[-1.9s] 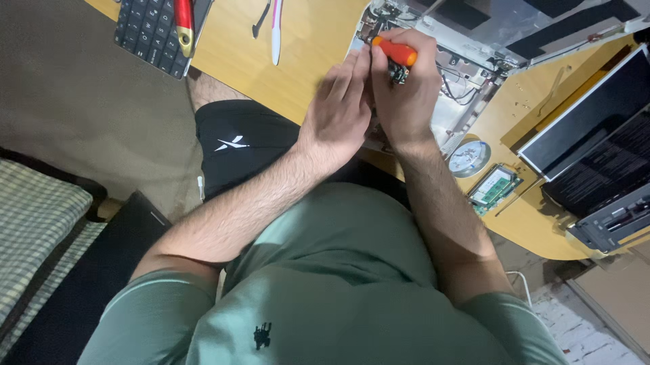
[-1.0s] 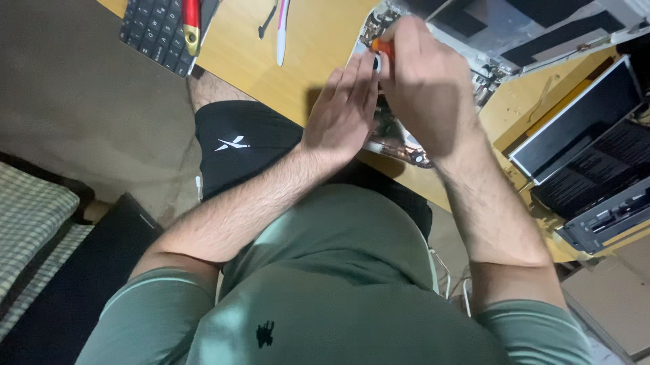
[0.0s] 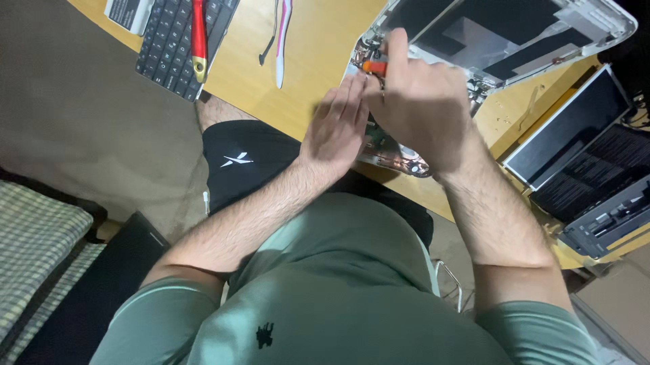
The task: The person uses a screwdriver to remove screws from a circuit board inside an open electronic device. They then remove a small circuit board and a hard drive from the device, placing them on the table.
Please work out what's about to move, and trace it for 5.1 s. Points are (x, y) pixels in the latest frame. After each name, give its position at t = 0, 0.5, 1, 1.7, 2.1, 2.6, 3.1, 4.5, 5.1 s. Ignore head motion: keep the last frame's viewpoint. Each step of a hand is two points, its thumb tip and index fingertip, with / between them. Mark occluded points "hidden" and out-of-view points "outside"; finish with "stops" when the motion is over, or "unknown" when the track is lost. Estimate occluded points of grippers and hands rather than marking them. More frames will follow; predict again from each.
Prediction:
orange and red handled screwdriver: (377, 68) (371, 65) (372, 64) (399, 97) (375, 112) (377, 109) (372, 109) (375, 112) (363, 102)
left hand: (358, 121)/(366, 88) (366, 128)/(364, 86) (369, 133)/(364, 88) (344, 93)/(338, 64) (347, 90)/(346, 71) (349, 90)/(344, 76) (350, 90)/(344, 77) (349, 98)/(345, 72) (349, 93)/(340, 78)
right hand: (378, 61)/(396, 51) (372, 50)/(408, 75) (377, 59)/(402, 62) (397, 99)/(394, 88) (375, 116)/(379, 107) (377, 114)/(374, 114) (376, 114)/(370, 108) (373, 114)/(375, 108) (351, 106)/(381, 108)

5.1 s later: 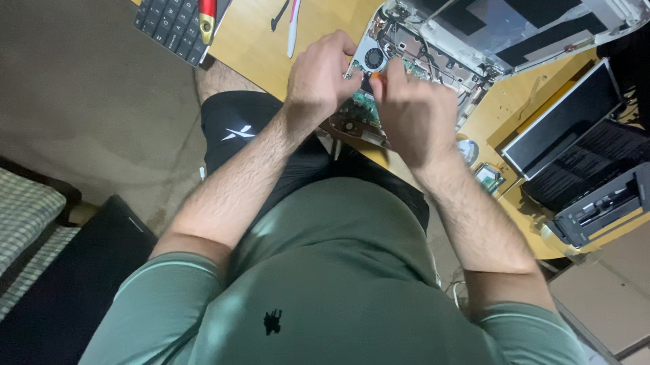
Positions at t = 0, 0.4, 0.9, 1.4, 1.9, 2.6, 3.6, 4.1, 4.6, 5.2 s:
right hand: (365, 80)/(395, 84) (365, 72)/(387, 86) (385, 71)/(392, 79) (370, 76)/(394, 81) (370, 70)/(386, 88) (368, 73)/(407, 42) (372, 80)/(398, 80) (368, 67)/(398, 70) (365, 66)/(401, 53) (376, 69)/(384, 76)

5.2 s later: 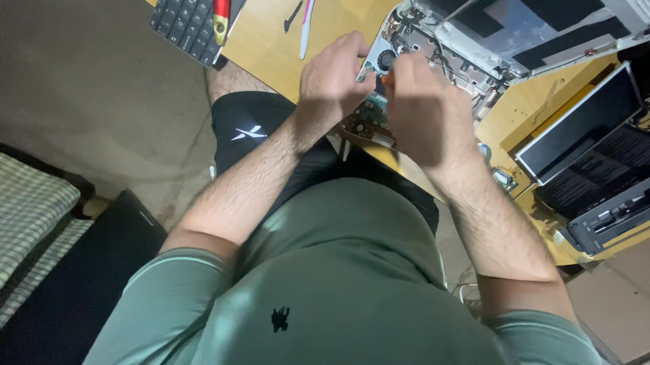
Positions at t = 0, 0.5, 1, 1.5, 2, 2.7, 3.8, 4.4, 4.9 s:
orange and red handled screwdriver: (387, 79) (390, 79) (390, 79) (392, 80) (411, 81) (412, 52) (398, 46) (406, 36) (414, 38)
left hand: (371, 70)/(365, 58) (372, 70)/(365, 58) (371, 71)/(364, 60) (370, 71)/(366, 56) (374, 74)/(369, 52) (389, 102)/(394, 62) stops
right hand: (390, 72)/(398, 79) (393, 68)/(399, 78) (385, 73)/(402, 85) (392, 74)/(401, 76) (405, 76)/(410, 75) (409, 52)/(407, 42) (410, 41)/(405, 46) (397, 40)/(414, 21) (398, 22)/(419, 32)

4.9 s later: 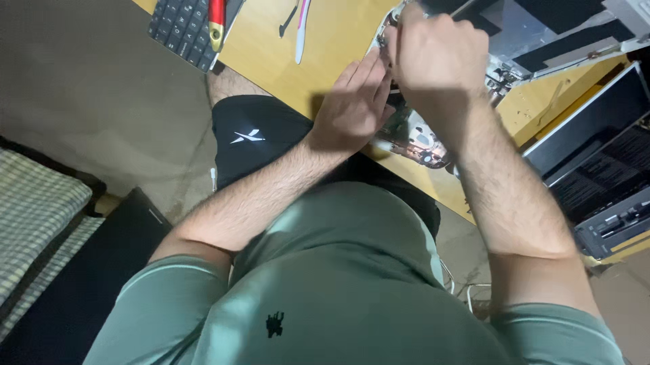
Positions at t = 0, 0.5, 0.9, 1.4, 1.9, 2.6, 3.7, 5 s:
orange and red handled screwdriver: (410, 41) (419, 43) (425, 45) (442, 122) (425, 92) (433, 108) (392, 119) (397, 119)
left hand: (392, 103)/(390, 63) (393, 102)/(390, 62) (387, 101)/(389, 61) (391, 90)/(393, 65) (394, 69)/(407, 53) (401, 66)/(411, 60) (406, 60)/(407, 61) (411, 55)/(410, 56)
right hand: (393, 25)/(416, 34) (408, 31)/(404, 44) (416, 34)/(417, 45) (425, 121)/(431, 106) (404, 80)/(427, 71) (419, 95)/(428, 82) (380, 115)/(395, 73) (387, 107)/(394, 77)

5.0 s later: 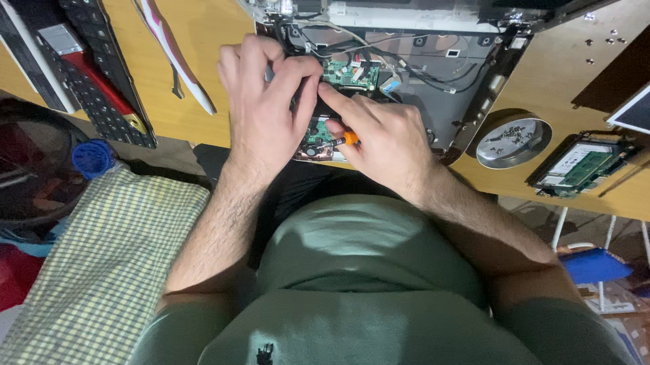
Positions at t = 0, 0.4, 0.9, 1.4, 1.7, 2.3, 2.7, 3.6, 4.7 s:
orange and red handled screwdriver: (349, 138) (353, 135) (340, 123) hidden hidden hidden (362, 168) (363, 95) (357, 92)
left hand: (313, 68)/(315, 69) (314, 72)/(314, 67) (303, 90)/(308, 78) (298, 91)/(309, 77) (292, 90)/(309, 74) (312, 102)/(303, 83) (327, 91)/(317, 82) (314, 92)/(301, 80) (310, 83)/(305, 77)
right hand: (335, 122)/(323, 89) (336, 118)/(328, 87) (344, 117)/(327, 74) (347, 114)/(329, 77) (356, 111)/(329, 77) (350, 152)/(333, 119) (348, 167)/(342, 145) (335, 87)/(345, 86) (330, 85)/(343, 88)

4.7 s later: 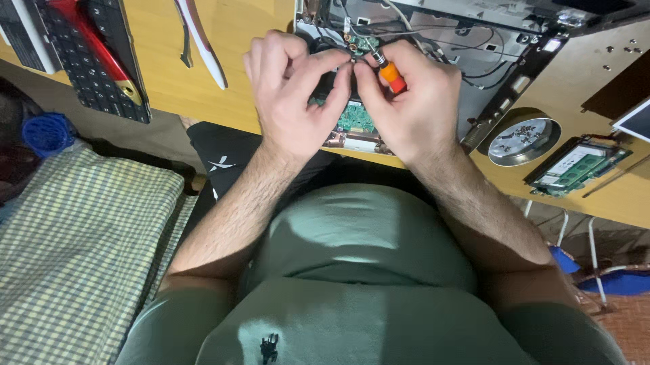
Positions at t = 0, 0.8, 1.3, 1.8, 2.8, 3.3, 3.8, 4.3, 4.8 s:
orange and red handled screwdriver: (390, 75) (389, 78) (381, 74) (379, 71) (378, 72) (377, 72) (378, 72) (380, 63) (380, 62)
left hand: (345, 60)/(342, 52) (345, 61)/(342, 52) (338, 62)/(305, 29) (339, 60)/(304, 10) (339, 60)/(302, 12) (338, 60)/(300, 23) (337, 58)/(300, 20) (335, 59)/(301, 21) (337, 59)/(293, 36)
right hand: (363, 65)/(375, 69) (358, 68)/(370, 67) (363, 65)/(373, 59) (362, 64)/(372, 61) (359, 61)/(371, 59) (357, 62)/(369, 58) (361, 64)/(368, 56) (360, 51)/(373, 44) (357, 49)/(376, 47)

